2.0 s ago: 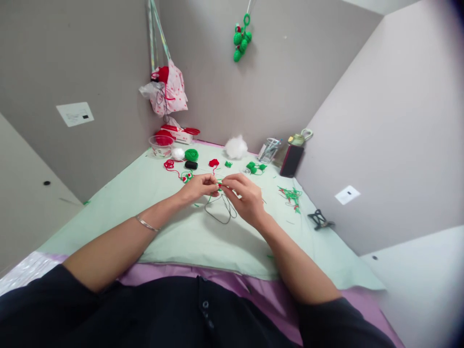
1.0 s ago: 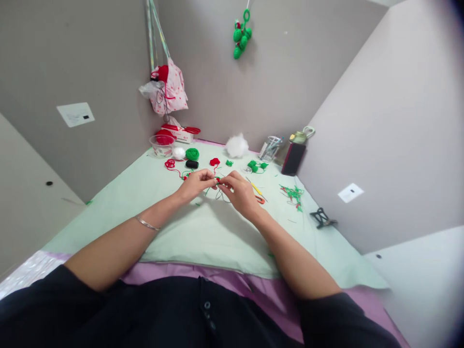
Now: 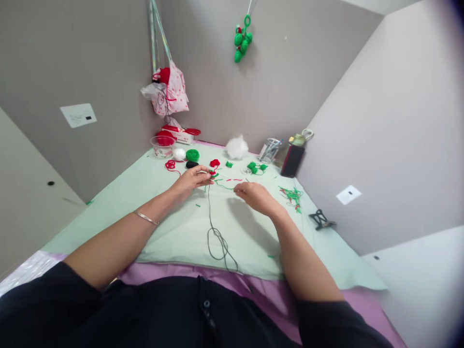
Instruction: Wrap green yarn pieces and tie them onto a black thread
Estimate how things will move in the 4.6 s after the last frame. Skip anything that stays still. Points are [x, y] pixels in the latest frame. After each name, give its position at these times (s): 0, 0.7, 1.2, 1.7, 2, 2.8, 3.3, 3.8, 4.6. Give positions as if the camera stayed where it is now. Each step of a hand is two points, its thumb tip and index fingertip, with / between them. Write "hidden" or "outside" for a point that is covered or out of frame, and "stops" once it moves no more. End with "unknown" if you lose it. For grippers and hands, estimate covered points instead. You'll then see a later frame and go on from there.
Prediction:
small red and green crochet piece: [214, 175] [213, 174] [215, 177] [216, 179] [217, 180] [217, 182] [217, 183] [217, 180] [163, 175]
orange thread snips: [243, 186] [236, 178] [230, 179] [226, 181] [226, 181] [225, 184] [225, 185] [245, 185] [258, 197]
left hand: [214, 175]/[210, 173] [214, 176]/[210, 175] [214, 176]/[213, 177] [215, 175]/[216, 179] [215, 176]/[217, 181] [215, 178]/[217, 181] [216, 179]/[219, 183] [214, 176]/[217, 179] unknown
right hand: [240, 195]/[234, 196] [239, 185]/[234, 177] [230, 184]/[227, 177] [226, 185]/[225, 179] [225, 186]/[224, 179] [225, 188]/[223, 183] [226, 189]/[222, 184] [237, 183]/[235, 178] [226, 189]/[225, 193]

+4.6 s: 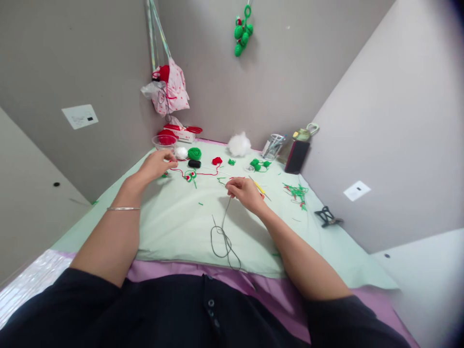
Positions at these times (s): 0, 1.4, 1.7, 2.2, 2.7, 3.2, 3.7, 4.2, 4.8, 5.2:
small red and green crochet piece: [188, 178] [188, 179] [188, 178] [200, 171] [219, 183] [222, 180] [219, 176] [219, 177] [220, 180] [223, 183]
black thread with needle: [221, 237] [223, 216] [222, 206] stops
right hand: [228, 187]/[227, 191] [222, 191]/[221, 192] [224, 186]/[224, 184] [227, 181]/[229, 183] [222, 187]/[222, 188] [226, 182]/[226, 183] [230, 179]/[229, 180] [230, 182]/[228, 184] stops

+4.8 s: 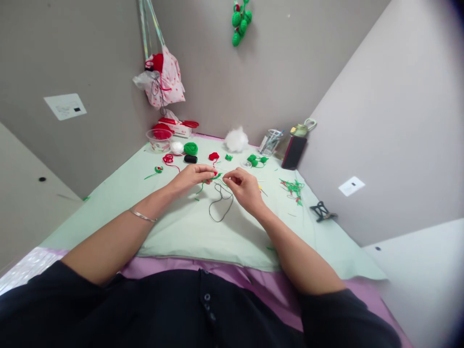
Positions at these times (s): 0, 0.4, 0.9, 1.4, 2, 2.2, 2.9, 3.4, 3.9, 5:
black thread with needle: [220, 199] [221, 200] [221, 200] [220, 201] [220, 201] [221, 202] [227, 191] [224, 200] [246, 172] [230, 188]
left hand: [216, 175]/[217, 174] [218, 178]/[221, 177] [219, 174]/[220, 173] [220, 175]/[222, 175] [220, 179]/[218, 178] [222, 185]/[218, 183] [216, 181]/[214, 180] stops
right hand: [225, 179]/[223, 182] [222, 178]/[224, 181] [223, 178]/[221, 176] [223, 177]/[222, 179] [221, 182]/[219, 177] [221, 182]/[220, 182] [303, 147]/[302, 159] [220, 185]/[219, 187] [271, 153]/[272, 156] [223, 182]/[222, 184]

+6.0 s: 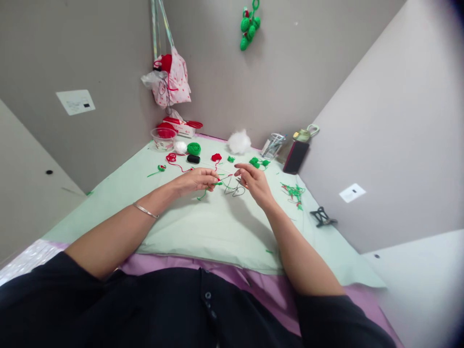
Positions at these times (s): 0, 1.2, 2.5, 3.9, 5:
black thread with needle: [234, 188] [225, 197] [237, 189] [254, 175] [232, 198]
right hand: [241, 170]/[235, 166] [226, 185]/[225, 189] [249, 164]/[250, 167] [280, 165]/[282, 167] [228, 181]/[225, 176]

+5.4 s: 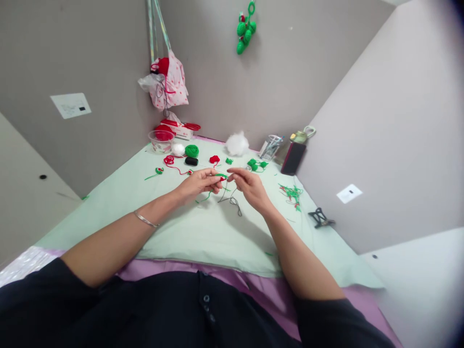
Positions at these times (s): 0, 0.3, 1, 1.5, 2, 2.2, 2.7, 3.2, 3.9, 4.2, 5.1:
small red and green crochet piece: [222, 177] [219, 175] [219, 176] [221, 177] [223, 180] [223, 179] [221, 177] [220, 177] [197, 166] [212, 172] [212, 175]
black thread with needle: [232, 201] [231, 199] [230, 199] [230, 198] [231, 200] [232, 199] [230, 200] [226, 198] [279, 167] [225, 189] [220, 208]
left hand: [223, 178]/[221, 180] [221, 175]/[219, 178] [220, 176]/[218, 178] [221, 179]/[221, 180] [222, 180]/[221, 183] [222, 181]/[223, 183] [221, 177]/[220, 177] [224, 180]/[217, 181] [202, 168]/[195, 167] [215, 173]/[208, 174] [215, 176]/[209, 177]
right hand: [234, 175]/[228, 171] [234, 176]/[232, 176] [232, 181]/[229, 183] [232, 182]/[229, 183] [229, 182]/[229, 184] [229, 181]/[233, 184] [228, 182]/[227, 181] [225, 182]/[222, 180] [383, 155]/[383, 161] [261, 164]/[260, 160] [229, 222]/[229, 219]

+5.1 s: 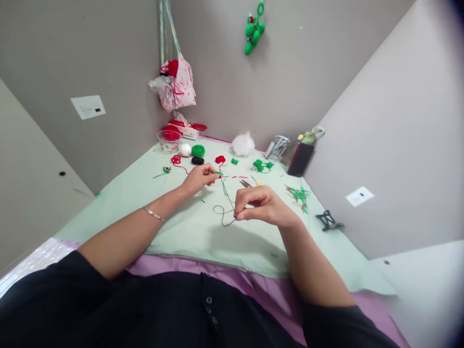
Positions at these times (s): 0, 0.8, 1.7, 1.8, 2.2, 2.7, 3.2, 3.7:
small red and green crochet piece: [219, 175] [230, 181] [227, 178] [227, 178] [227, 176] [228, 176] [228, 179] [225, 172]
orange thread snips: [248, 186] [248, 186] [248, 186] [254, 187] [252, 174] [244, 178] [245, 179] [249, 185]
left hand: [222, 176]/[216, 176] [232, 182]/[229, 184] [226, 174]/[223, 178] [227, 175]/[224, 178] [226, 174]/[224, 177] [226, 174]/[226, 176] [228, 176]/[227, 178] [224, 172]/[222, 173]
right hand: [236, 221]/[237, 218] [232, 182]/[234, 187] [255, 181]/[253, 181] [252, 186]/[252, 186] [252, 173]/[244, 179] [238, 178]/[233, 185] [237, 177]/[235, 186] [243, 181]/[242, 184]

